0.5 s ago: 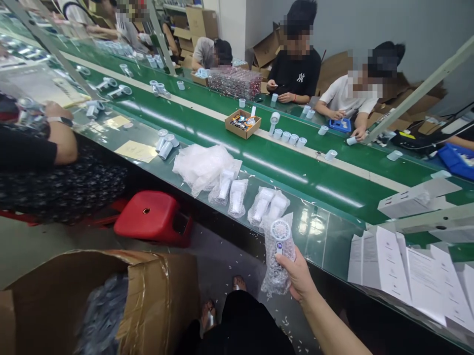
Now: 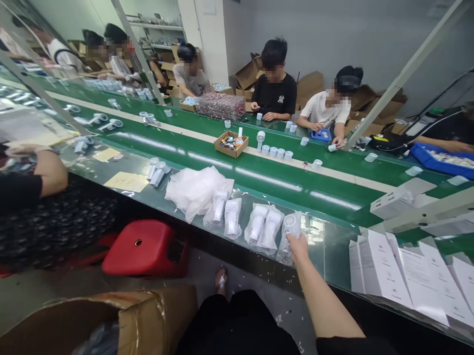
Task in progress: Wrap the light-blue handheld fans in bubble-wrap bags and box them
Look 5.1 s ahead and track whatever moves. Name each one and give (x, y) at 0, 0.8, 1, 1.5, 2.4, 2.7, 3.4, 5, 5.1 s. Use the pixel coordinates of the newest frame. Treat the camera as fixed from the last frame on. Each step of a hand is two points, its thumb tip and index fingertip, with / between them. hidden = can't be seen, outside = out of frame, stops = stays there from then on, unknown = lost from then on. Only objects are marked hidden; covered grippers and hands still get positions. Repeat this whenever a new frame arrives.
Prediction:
bubble-wrapped light-blue fan: (290, 238) (274, 220) (274, 219) (281, 190) (296, 207) (311, 199) (331, 189) hidden hidden
bubble-wrapped light-blue fan: (271, 229) (271, 229) (271, 229) (271, 229) (271, 229) (271, 229) (259, 218) (292, 203) (290, 199)
white product box: (358, 266) (362, 252) (361, 259) (323, 214) (305, 209) (310, 202) (337, 178) (366, 169) (366, 169)
white product box: hidden hidden hidden (368, 261) (368, 261) (368, 261) (368, 261) hidden (310, 196)
right hand: (286, 223)/(285, 223) (340, 231)/(357, 224) (363, 244)/(371, 228) (318, 224)/(324, 205) (292, 228)/(300, 211) (297, 228)/(304, 211) (329, 198)/(338, 186) unknown

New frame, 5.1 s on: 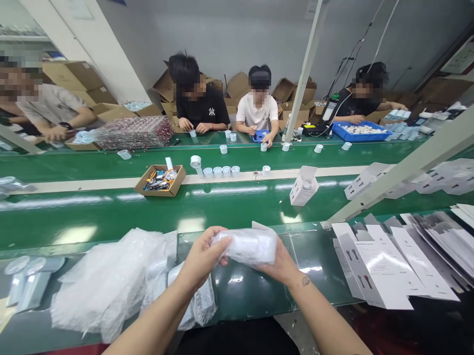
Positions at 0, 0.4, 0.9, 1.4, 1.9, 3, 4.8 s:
bubble-wrapped light-blue fan: (244, 247) (270, 256) (268, 206) (268, 185) hidden hidden hidden
bubble-wrapped light-blue fan: (204, 301) (204, 301) (204, 301) (199, 273) (217, 262) (220, 281) (247, 185)
white product box: (264, 233) (258, 238) (261, 250) (264, 187) (297, 188) stops
white product box: (348, 264) (348, 264) (348, 264) (348, 264) (354, 256) (244, 262) (245, 188)
left hand: (230, 238)/(226, 235) (263, 244)/(257, 239) (264, 266)/(265, 268) (211, 287)/(203, 271) (214, 280)/(205, 266) (208, 260)/(198, 269) unknown
right hand: (256, 264)/(264, 237) (256, 266)/(261, 243) (260, 272)/(265, 249) (268, 193)/(270, 181) (342, 234)/(348, 224) (255, 286)/(251, 259) (252, 198)/(251, 178)

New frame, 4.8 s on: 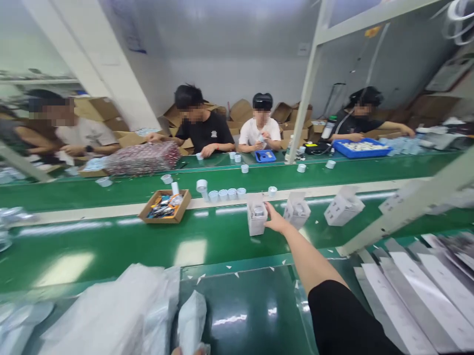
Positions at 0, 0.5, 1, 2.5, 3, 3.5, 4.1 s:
bubble-wrapped light-blue fan: hidden hidden (255, 306) (251, 284) (234, 217) hidden hidden
bubble-wrapped light-blue fan: (156, 330) hidden hidden (140, 349) (187, 336) (237, 322) (289, 309)
white product box: (256, 215) (271, 216) stops
white product box: (374, 301) (378, 298) (389, 303) (254, 275) (239, 218) (243, 213) (243, 213)
white product box: hidden hidden hidden hidden (365, 305) (391, 305) (287, 303)
right hand: (262, 223)/(260, 201) (379, 255)/(371, 234) (389, 268)/(393, 242) (253, 297)/(259, 269) (237, 227)/(235, 209) (358, 279)/(363, 259) (292, 312)/(288, 273)

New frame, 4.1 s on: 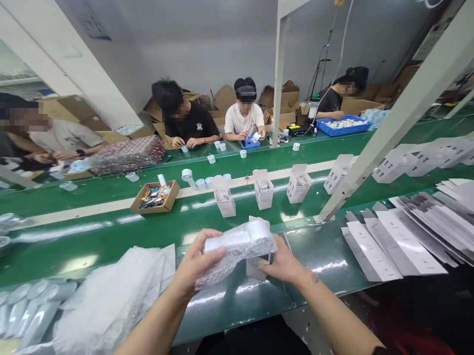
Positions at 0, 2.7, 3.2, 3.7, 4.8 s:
white product box: (258, 259) (205, 209) stops
white product box: (363, 251) (368, 243) (290, 273) (233, 280) (233, 280)
white product box: (404, 245) (400, 237) (310, 267) (269, 255) (269, 255)
left hand: (226, 250)/(220, 240) (347, 226)/(346, 239) (275, 259)/(288, 262) (135, 316)/(141, 309) outside

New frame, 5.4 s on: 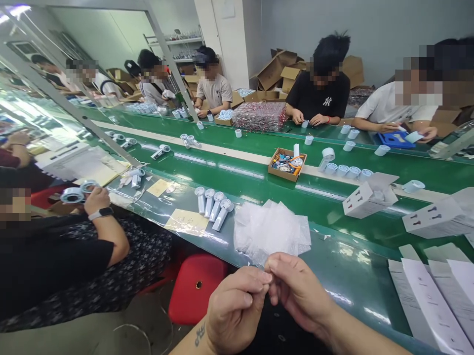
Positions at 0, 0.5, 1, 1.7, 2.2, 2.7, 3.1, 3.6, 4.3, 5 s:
white product box: (426, 306) (426, 306) (426, 306) (426, 306) (426, 306) (426, 306) (426, 306) (426, 306) (409, 284) (345, 249)
light-blue handheld fan: (223, 213) (223, 212) (254, 213) (333, 279) (329, 280) (324, 280) (348, 297) (382, 303) (345, 254) (375, 243)
bubble-wrap bag: hidden hidden hidden hidden hidden (314, 238) (331, 235) (378, 303) (343, 250) (376, 242)
left hand: (255, 288)/(250, 305) (219, 227)/(219, 225) (248, 222)/(246, 235) (263, 236)/(268, 237) (299, 250)/(294, 252) (314, 265)/(316, 267) (321, 271)/(325, 277) (361, 273)/(353, 273) (337, 226)/(326, 233) (371, 234)/(364, 234)

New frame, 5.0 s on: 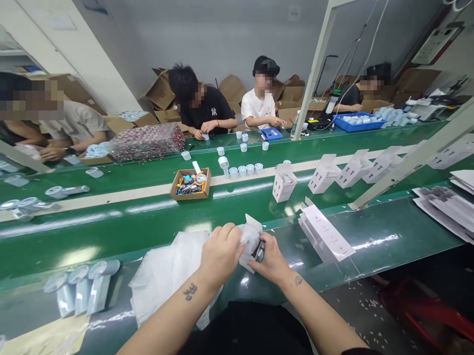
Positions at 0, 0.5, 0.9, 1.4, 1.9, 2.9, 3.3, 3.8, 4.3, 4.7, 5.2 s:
white product box: (253, 247) (255, 248) (257, 248) (249, 192) (261, 187) stops
light-blue handheld fan: (248, 240) (261, 261) (258, 249) (249, 191) hidden hidden hidden hidden hidden hidden hidden
bubble-wrap bag: (247, 239) (263, 263) (257, 249) (249, 191) hidden hidden hidden hidden hidden hidden hidden
light-blue handheld fan: (101, 284) (101, 284) (101, 284) (98, 286) (141, 291) (256, 304) (260, 297) (261, 292) (262, 291) (261, 289) (268, 300)
bubble-wrap bag: hidden hidden hidden hidden hidden (220, 250) (239, 263) (245, 261) (252, 258) (254, 259) (244, 269)
left hand: (241, 235)/(239, 237) (258, 266)/(262, 265) (271, 280)/(263, 259) (103, 295)/(112, 297) unknown

